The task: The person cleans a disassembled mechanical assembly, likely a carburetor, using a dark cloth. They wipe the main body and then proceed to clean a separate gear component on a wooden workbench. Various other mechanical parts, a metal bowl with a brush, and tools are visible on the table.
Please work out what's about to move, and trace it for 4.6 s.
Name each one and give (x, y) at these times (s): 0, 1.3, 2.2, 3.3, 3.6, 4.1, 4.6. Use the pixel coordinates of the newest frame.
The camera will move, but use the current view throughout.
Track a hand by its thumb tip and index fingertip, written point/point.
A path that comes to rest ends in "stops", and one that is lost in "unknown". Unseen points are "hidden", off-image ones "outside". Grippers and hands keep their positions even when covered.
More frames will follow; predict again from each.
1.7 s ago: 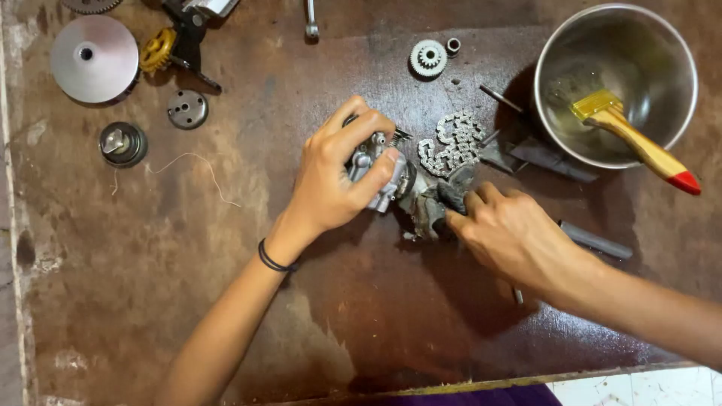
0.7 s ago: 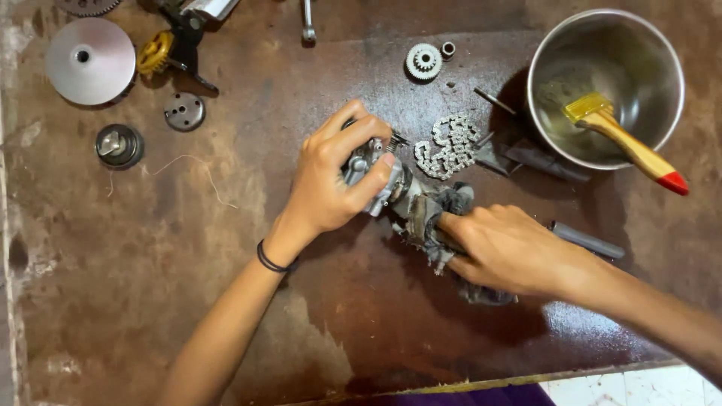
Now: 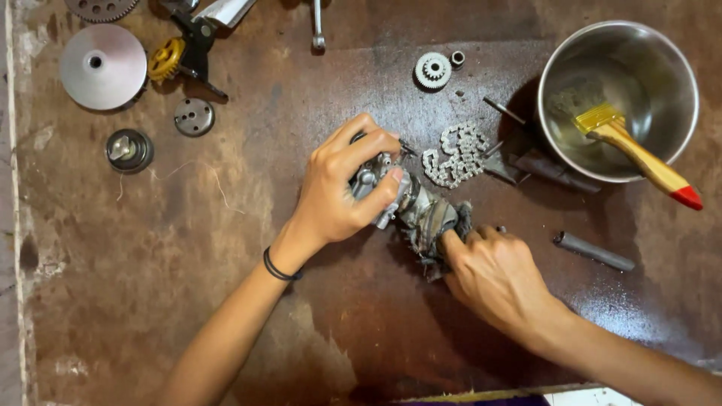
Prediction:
silver metal carburetor: (386, 192) (394, 190) (405, 191) (405, 185) stops
dark grey rag: (437, 231) (437, 242) (584, 276) (460, 256) (459, 258) (455, 271) (449, 266)
left hand: (396, 174)/(391, 154) (411, 165)/(407, 146) (415, 158)/(407, 143) stops
right hand: (454, 272)/(461, 246) (477, 280)/(465, 245) (667, 257)/(569, 235) (479, 292)/(484, 257) (468, 296)/(472, 260) (458, 278)/(457, 235) (454, 283)/(469, 250)

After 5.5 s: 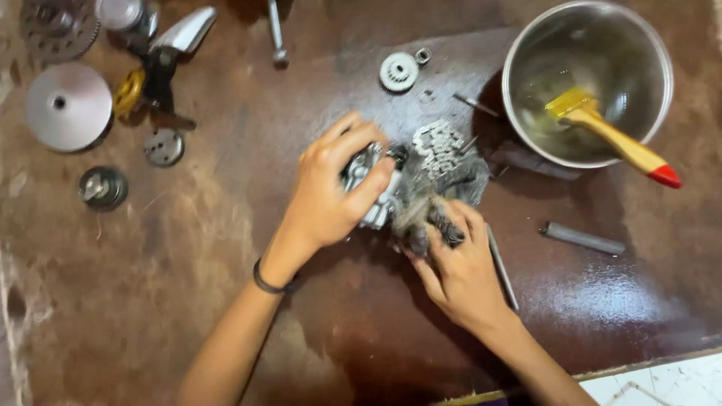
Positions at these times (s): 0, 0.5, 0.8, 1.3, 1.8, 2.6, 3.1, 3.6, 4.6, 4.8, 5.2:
silver metal carburetor: (377, 192) (387, 189) (384, 191) (373, 188) (353, 179) (330, 205) (326, 200) (357, 179) (357, 160) (365, 174) (370, 167)
dark grey rag: (440, 201) (472, 188) (422, 217) (405, 192) (385, 199) (376, 240) (382, 236) (472, 104) (387, 197) (406, 205) (383, 212)
left hand: (389, 166)/(380, 150) (374, 154)/(378, 145) (376, 159)/(385, 140) (380, 150)/(371, 141) (364, 171)/(353, 134) (342, 207)/(334, 187) (313, 210)/(310, 172) (326, 128)/(331, 120) (344, 134)/(348, 129) (350, 136)/(354, 133) (353, 138)/(356, 131)
right hand: (415, 250)/(425, 211) (487, 210)/(493, 193) (422, 208)/(437, 207) (411, 240)/(422, 214) (412, 248)/(402, 226) (400, 243)/(388, 235) (439, 253)/(406, 237) (469, 186)/(468, 156) (424, 233)/(405, 202) (435, 231)/(413, 203) (395, 253)/(381, 233)

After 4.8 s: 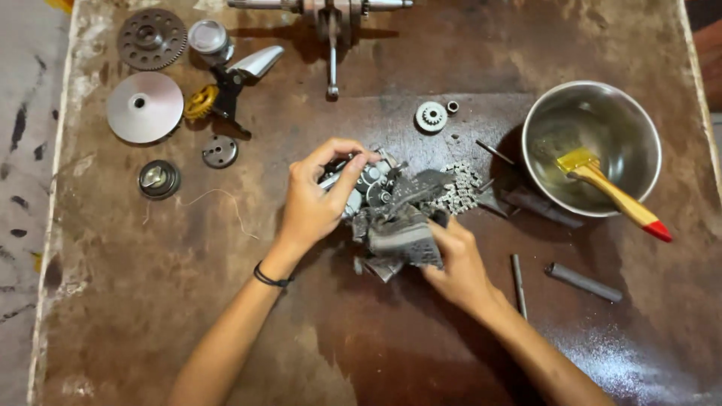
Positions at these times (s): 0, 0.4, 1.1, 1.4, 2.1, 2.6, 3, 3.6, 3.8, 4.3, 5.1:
silver metal carburetor: (370, 189) (375, 185) (372, 193) (368, 198) (367, 187) (372, 195) (373, 197) (371, 196) (376, 195) (372, 195) (364, 173)
dark grey rag: (402, 228) (381, 230) (377, 280) (406, 304) (399, 241) (453, 186) (401, 162) (420, 187) (418, 184) (429, 181) (389, 204)
right hand: (425, 255)/(408, 227) (387, 268)/(376, 249) (404, 317)/(392, 294) (447, 348)/(432, 323) (396, 286)/(402, 264) (471, 184)/(467, 176) (399, 165)/(401, 141) (390, 158)/(394, 143) (406, 149)/(394, 154) (430, 164)/(419, 148) (374, 262)/(368, 226)

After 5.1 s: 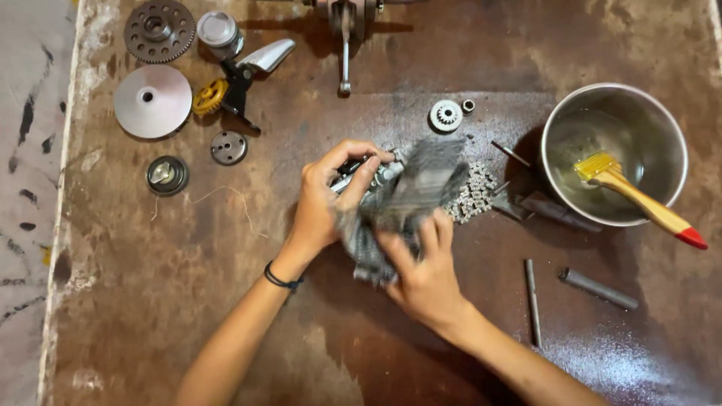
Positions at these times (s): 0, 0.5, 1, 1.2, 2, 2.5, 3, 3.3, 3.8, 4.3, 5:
silver metal carburetor: (379, 178) (385, 198) (386, 200) (385, 202) (384, 198) (382, 195) stops
dark grey rag: (402, 209) (402, 306) (424, 246) (422, 237) (440, 253) (425, 234) (412, 225) (423, 216) (428, 210) (429, 211) (438, 211)
left hand: (375, 159)/(380, 155) (374, 159)/(379, 155) (375, 163)/(380, 161) (374, 164)/(379, 161) (369, 158)/(373, 155) (365, 155)/(365, 151) stops
right hand: (385, 268)/(381, 232) (405, 321)/(414, 312) (412, 279)/(432, 244) (383, 253)/(428, 222) (434, 315)/(422, 266) (426, 282)/(413, 237) (422, 270)/(407, 235) (408, 247)/(416, 225) (420, 245)/(418, 218) (421, 252)/(419, 220) (427, 257)/(422, 230)

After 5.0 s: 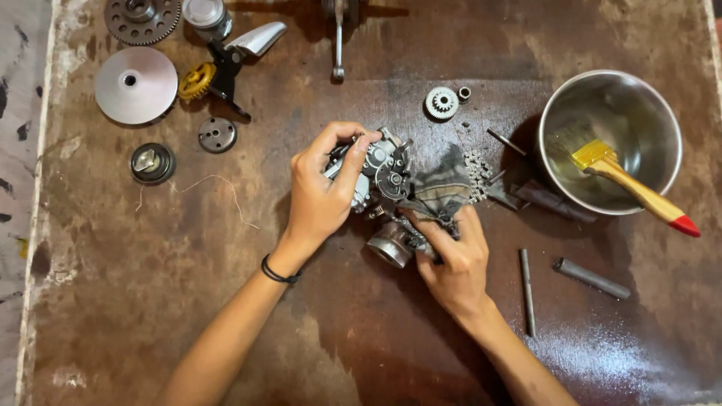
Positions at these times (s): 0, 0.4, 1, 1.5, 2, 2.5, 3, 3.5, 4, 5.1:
dark grey rag: (438, 201) (421, 221) (506, 266) (400, 261) (393, 250) (404, 247) (402, 227) (398, 227) (399, 223) (396, 230)
right hand: (426, 247)/(421, 220) (427, 254)/(399, 241) (560, 280)/(545, 240) (409, 289)/(396, 264) (404, 273)/(397, 250) (379, 303)/(399, 259) (394, 267)/(392, 239) (390, 276)/(385, 238) (402, 268)/(386, 228) (402, 278)/(383, 237)

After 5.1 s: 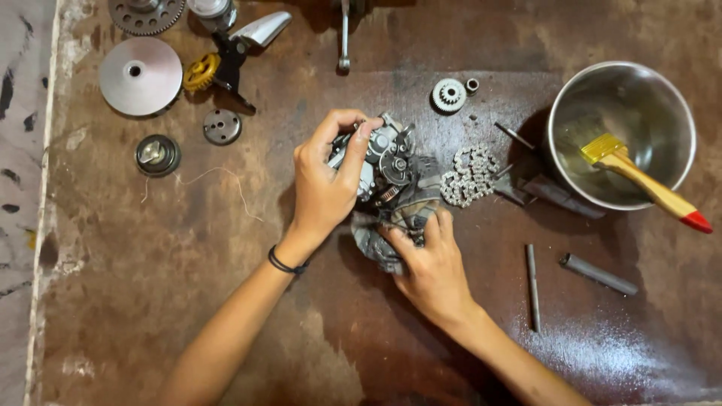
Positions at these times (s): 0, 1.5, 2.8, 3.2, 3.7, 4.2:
silver metal carburetor: (384, 167) (383, 165) (387, 169) (386, 168) (382, 168) (365, 165)
dark grey rag: (399, 220) (407, 213) (420, 190) (427, 220) (437, 205) (448, 209)
left hand: (365, 126)/(367, 124) (363, 123)/(367, 121) (366, 126)/(367, 121) (368, 126)/(369, 122) (360, 124)/(362, 117) (325, 133)/(334, 128)
right hand: (404, 269)/(386, 227) (388, 246)/(383, 226) (393, 199)/(421, 164) (396, 273)/(394, 229) (433, 227)/(433, 211) (422, 226)/(437, 188)

